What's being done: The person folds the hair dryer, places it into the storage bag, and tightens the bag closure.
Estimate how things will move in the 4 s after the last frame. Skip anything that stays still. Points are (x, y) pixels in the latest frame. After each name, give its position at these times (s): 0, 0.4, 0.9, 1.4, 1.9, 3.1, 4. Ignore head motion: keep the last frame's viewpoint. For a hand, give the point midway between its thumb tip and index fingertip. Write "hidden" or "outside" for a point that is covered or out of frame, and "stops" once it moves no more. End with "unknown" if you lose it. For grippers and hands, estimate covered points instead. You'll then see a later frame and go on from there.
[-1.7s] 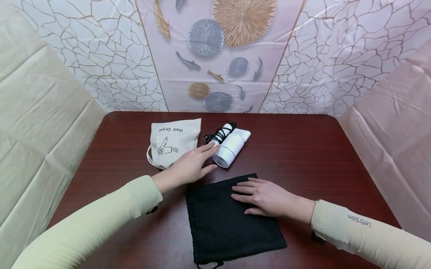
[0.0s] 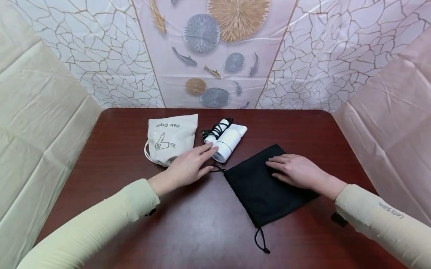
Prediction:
black drawstring bag: (270, 185) (272, 184) (272, 184) (272, 184) (271, 181) (280, 180) (281, 175)
left hand: (220, 158) (221, 158) (220, 159) (221, 159) (229, 156) (234, 154) (227, 151)
right hand: (273, 170) (248, 185) (242, 192) (246, 188) (254, 175) (274, 169) (274, 161)

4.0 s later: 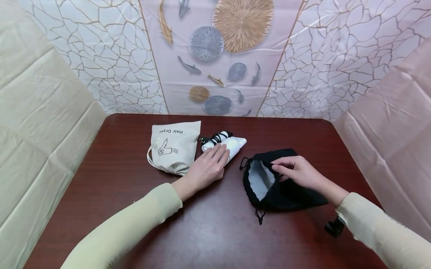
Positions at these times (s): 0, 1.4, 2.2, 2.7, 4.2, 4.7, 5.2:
black drawstring bag: (282, 182) (279, 170) (278, 171) (278, 172) (271, 171) (265, 170) (261, 168)
white folded hair dryer with black cord: (223, 149) (234, 163) (240, 166) (239, 165) (246, 171) (247, 176) (244, 171)
left hand: (230, 157) (231, 184) (236, 186) (234, 185) (246, 191) (250, 197) (247, 189)
right hand: (275, 167) (272, 143) (269, 151) (268, 156) (256, 157) (250, 154) (251, 156)

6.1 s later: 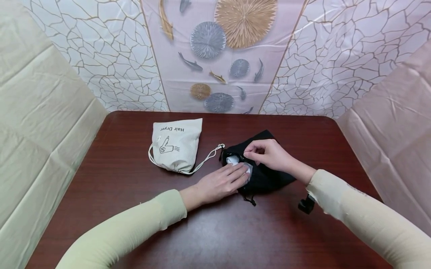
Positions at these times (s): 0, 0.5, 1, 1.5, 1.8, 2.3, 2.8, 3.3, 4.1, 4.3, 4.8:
black drawstring bag: (261, 164) (261, 165) (262, 164) (264, 163) (264, 162) (266, 162) (267, 162) (266, 160) (258, 149) (255, 147) (252, 148)
left hand: (247, 180) (239, 174) (245, 172) (241, 168) (240, 157) (248, 155) (240, 152) (234, 151) (229, 163) (228, 166) (227, 166)
right hand: (249, 155) (248, 154) (249, 152) (249, 154) (249, 154) (250, 155) (250, 161) (251, 172) (259, 171) (266, 173) (281, 182)

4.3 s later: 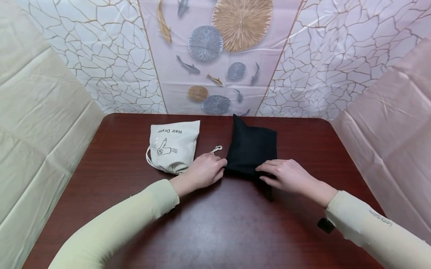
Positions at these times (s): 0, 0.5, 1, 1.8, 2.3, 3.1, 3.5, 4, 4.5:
left hand: (226, 167) (224, 168) (223, 169) (221, 166) (220, 166) (214, 154) (197, 147) (194, 146) (209, 154)
right hand: (263, 174) (278, 182) (272, 184) (276, 182) (281, 182) (309, 171) (327, 173) (321, 162) (320, 154)

